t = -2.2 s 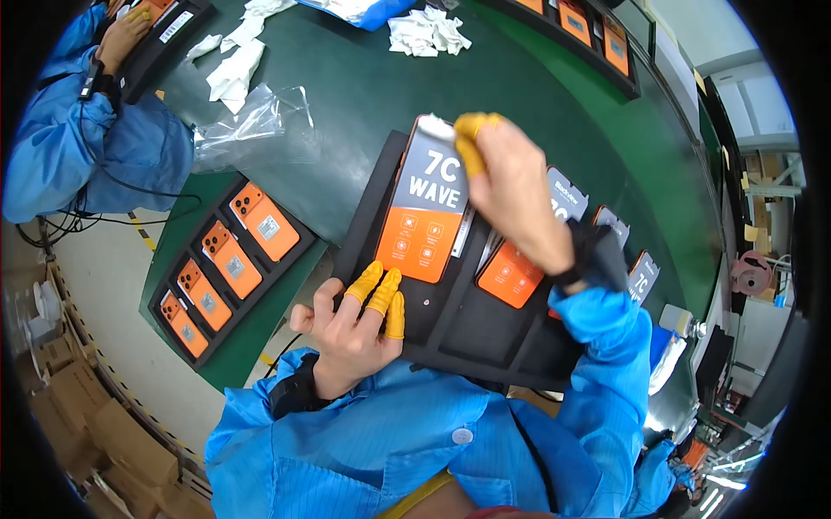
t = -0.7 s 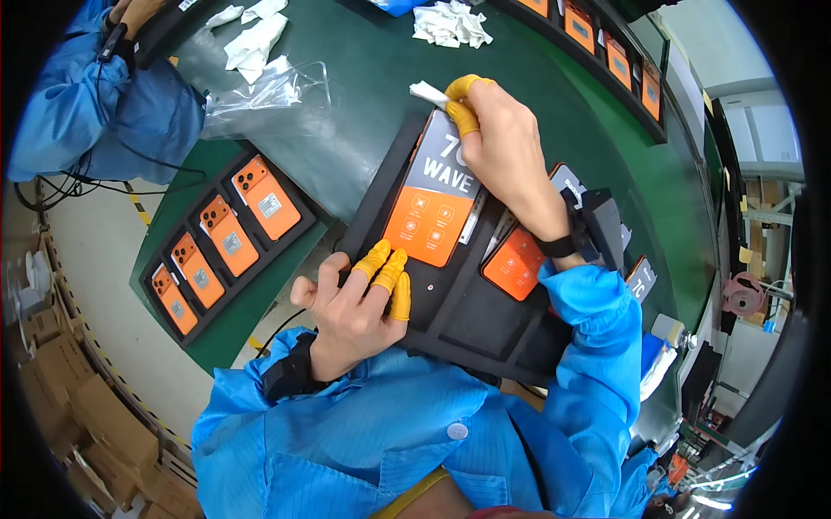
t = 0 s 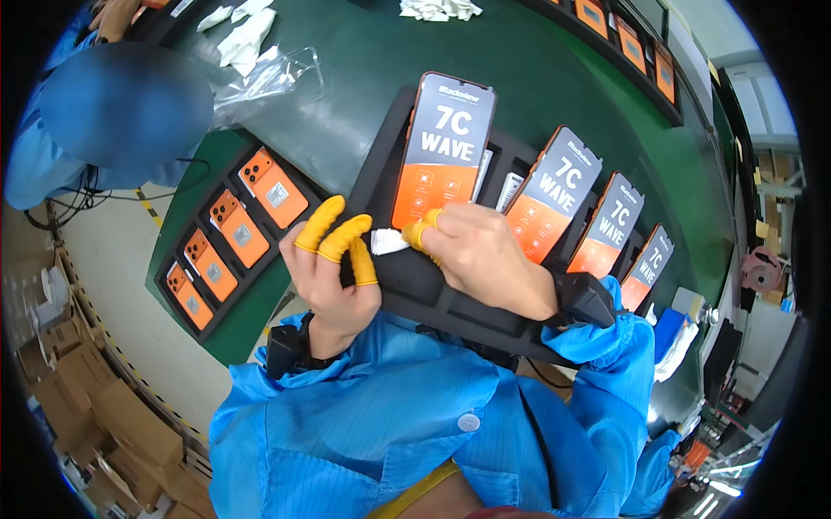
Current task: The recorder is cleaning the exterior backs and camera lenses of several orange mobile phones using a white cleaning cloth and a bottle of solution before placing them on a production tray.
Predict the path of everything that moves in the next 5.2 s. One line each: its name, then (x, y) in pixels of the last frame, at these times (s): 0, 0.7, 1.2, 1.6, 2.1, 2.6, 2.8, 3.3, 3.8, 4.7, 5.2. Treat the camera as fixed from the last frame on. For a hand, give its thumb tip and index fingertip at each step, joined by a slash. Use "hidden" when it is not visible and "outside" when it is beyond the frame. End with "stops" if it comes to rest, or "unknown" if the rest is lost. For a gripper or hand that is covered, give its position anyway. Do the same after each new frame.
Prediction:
orange phone: (444, 153) (444, 153) (444, 153) (444, 153) (444, 153) (444, 153) (444, 153) (444, 153) (444, 153) (449, 94) (414, 72)
orange phone: (552, 195) (552, 195) (552, 195) (552, 195) (552, 195) (552, 195) (552, 195) (552, 195) (544, 166) stops
orange phone: (606, 227) (606, 227) (606, 227) (606, 227) (606, 227) (602, 214) (597, 198) (604, 229) stops
orange phone: (647, 267) (647, 267) (647, 267) (647, 267) (647, 267) (636, 280) (638, 287) (652, 308) (633, 273) stops
small folded white wipe: (390, 241) (546, 264) (659, 318) (688, 337) hidden hidden hidden hidden hidden hidden hidden
left hand: (354, 242)/(358, 219) (354, 197)/(371, 171) (328, 154)/(337, 132) (329, 113)/(336, 80) (558, 235)/(569, 221) (567, 251)/(584, 223) (541, 202)/(560, 170) (504, 199)/(531, 170) (492, 199)/(488, 174) (417, 136)/(411, 94) (355, 95)/(365, 71)
right hand: (432, 251)/(426, 242) (561, 286)/(569, 271) (653, 335)/(661, 333) (677, 355)/(684, 353) (605, 274)/(628, 259) (598, 268)/(629, 257) (602, 280)/(633, 273) (642, 328)/(666, 312) (614, 298)/(632, 281) (617, 293)/(639, 280) (616, 289)/(635, 275)

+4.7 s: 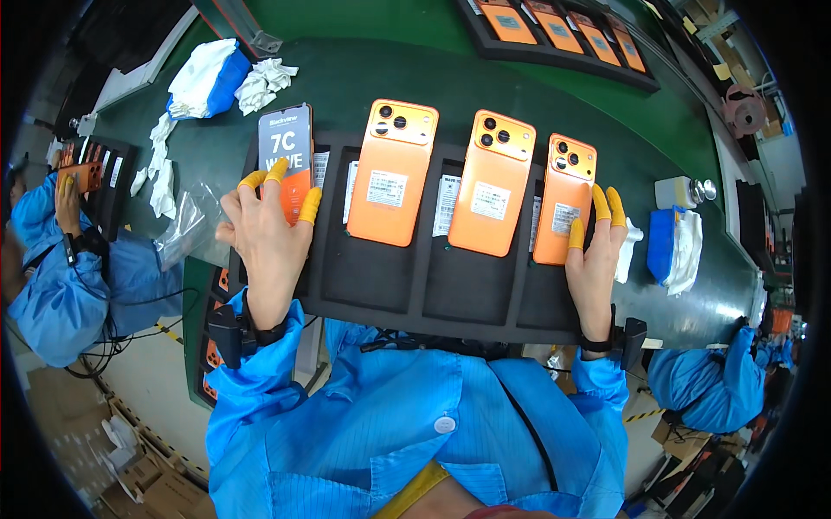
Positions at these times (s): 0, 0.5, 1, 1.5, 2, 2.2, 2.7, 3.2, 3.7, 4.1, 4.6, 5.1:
orange phone: (286, 162) (249, 167) (296, 172) stops
clear protective films: hidden hidden hidden hidden hidden hidden (632, 195) (529, 231) (552, 194) (574, 155) (440, 154) (433, 154)
left hand: (300, 201)/(274, 174) (237, 199)/(236, 177) (265, 204)/(256, 171) (448, 293)/(470, 272) (488, 301)/(500, 292) (494, 299)/(503, 288) (517, 292)/(520, 275) (393, 209)/(410, 190) (436, 252)/(450, 233) (451, 278)/(456, 268) (299, 247)/(305, 219) (325, 247)/(320, 224)
right hand: (579, 229)/(595, 203) (575, 226)/(587, 200) (582, 232)/(595, 202) (535, 274)/(553, 259) (540, 276)/(549, 264) (538, 276)/(543, 264) (683, 218)/(672, 205) (460, 256)/(470, 234) (481, 233)/(477, 221) (644, 151)/(619, 139) (380, 234)/(376, 215) (377, 239)/(376, 219)

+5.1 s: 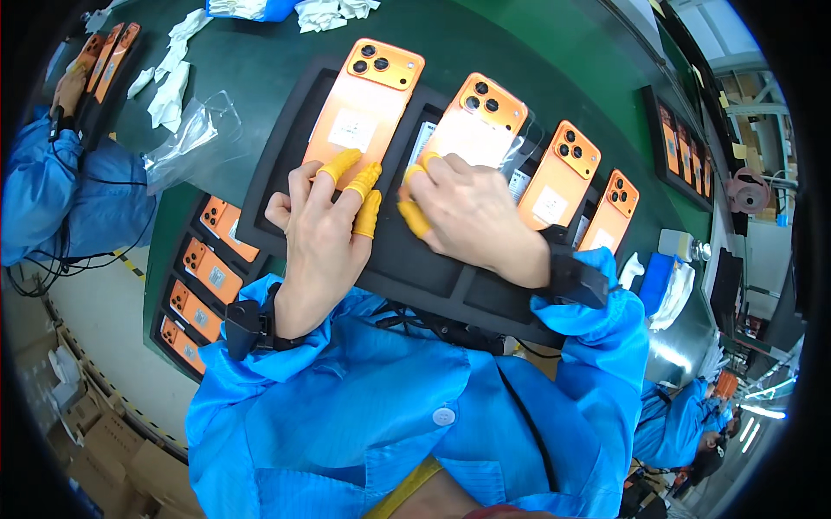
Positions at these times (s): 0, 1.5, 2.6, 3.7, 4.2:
clear protective films: (491, 140) (428, 101) (672, 43) (612, 334) hidden
left hand: (361, 205)/(363, 179) (392, 250)/(384, 239) (321, 212)/(321, 183) outside/(687, 382) (522, 405)/(572, 361)
right hand: (419, 210)/(426, 189) (338, 151)/(346, 140) (735, 116)/(723, 91) (661, 341)/(670, 339) (675, 284)/(685, 281)

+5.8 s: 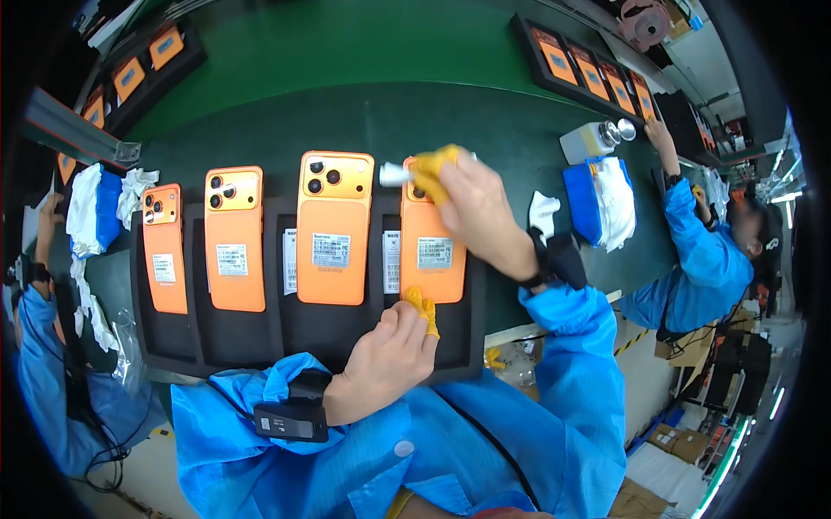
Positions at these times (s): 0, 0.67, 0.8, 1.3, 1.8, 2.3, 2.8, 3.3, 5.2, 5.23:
small folded white wipe: (396, 174) (435, 172) (447, 184) (600, 179) hidden hidden hidden hidden hidden hidden
white cleaning cloth: (541, 214) (541, 214) (541, 214) (541, 214) (514, 234) (593, 109) (601, 112) (604, 107) (369, 176) (349, 151)
left hand: (414, 344)/(412, 328) (424, 341)/(413, 332) (421, 344)/(409, 329) (406, 337)/(400, 329) (453, 361)/(468, 335) (390, 340)/(396, 320) (399, 343)/(398, 329) (400, 346)/(401, 329) (315, 354)/(324, 320) (321, 358)/(328, 326)
right hand: (437, 191)/(424, 173) (460, 192)/(460, 175) (487, 185)/(489, 166) (593, 205)/(603, 199) (522, 231)/(525, 216) (610, 130)/(612, 123) (615, 127)/(615, 115) (608, 124)/(611, 116) (399, 211)/(396, 190) (381, 179)/(376, 159)

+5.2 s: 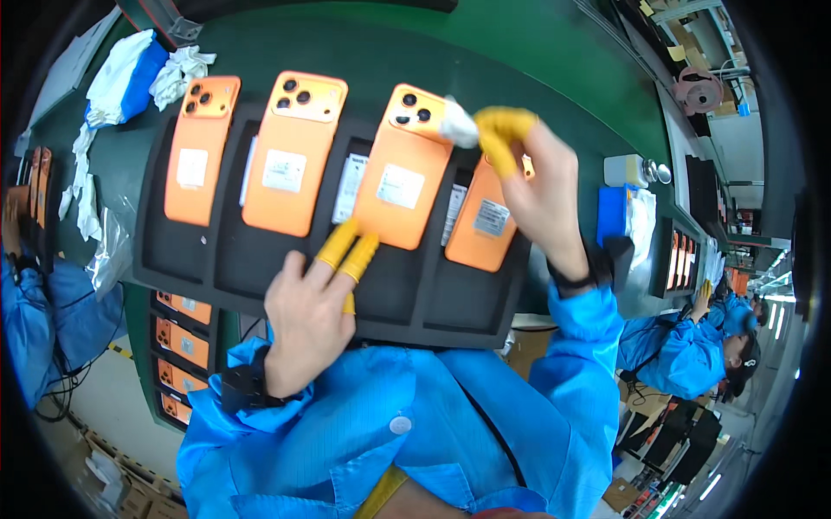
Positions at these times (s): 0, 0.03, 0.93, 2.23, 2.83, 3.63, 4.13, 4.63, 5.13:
white cleaning cloth: (458, 125) (448, 96) (388, 150) (416, 120) (362, 175) (368, 160) (294, 144) (315, 95) (319, 167)
left hand: (331, 291)/(353, 255) (335, 296)/(355, 264) (362, 305)/(363, 289) (367, 290)/(357, 284) (372, 287)/(362, 280) (298, 310)/(305, 278) (307, 319)/(310, 293) (308, 321)/(309, 299) (309, 311)/(304, 289)
right hand: (472, 167)/(475, 148) (464, 133)/(466, 113) (430, 159)/(424, 147) (444, 163)/(442, 153) (396, 191)/(387, 177) (396, 165)/(392, 145) (338, 153)/(325, 143) (353, 119)/(346, 103) (365, 190)/(352, 180)

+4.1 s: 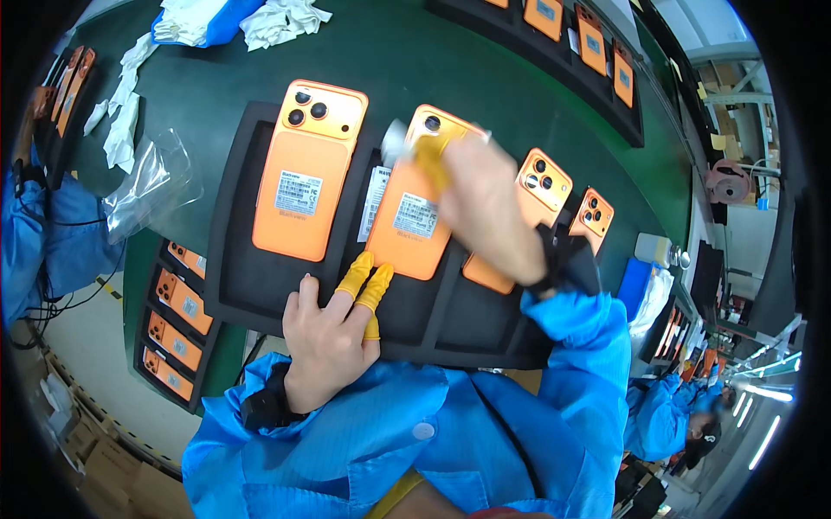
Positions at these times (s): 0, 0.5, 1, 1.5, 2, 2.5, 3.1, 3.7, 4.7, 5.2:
white cleaning cloth: (396, 143) (433, 101) (414, 174) (381, 248) (387, 156) (388, 291) (305, 102) (315, 131) (281, 191) (300, 221)
left hand: (353, 320)/(364, 295) (353, 321)/(361, 300) (357, 312)/(359, 289) (362, 308)/(360, 292) (358, 307)/(362, 289) (258, 263)/(237, 229) (311, 311)/(304, 286) (313, 308)/(305, 281) stops
right hand: (437, 167)/(432, 154) (460, 138)/(463, 123) (451, 211)/(445, 198) (417, 267)/(414, 258) (422, 176)/(422, 163) (432, 288)/(421, 279) (339, 125)/(330, 107) (356, 138)/(346, 120) (321, 186)/(312, 173) (341, 225)/(340, 222)

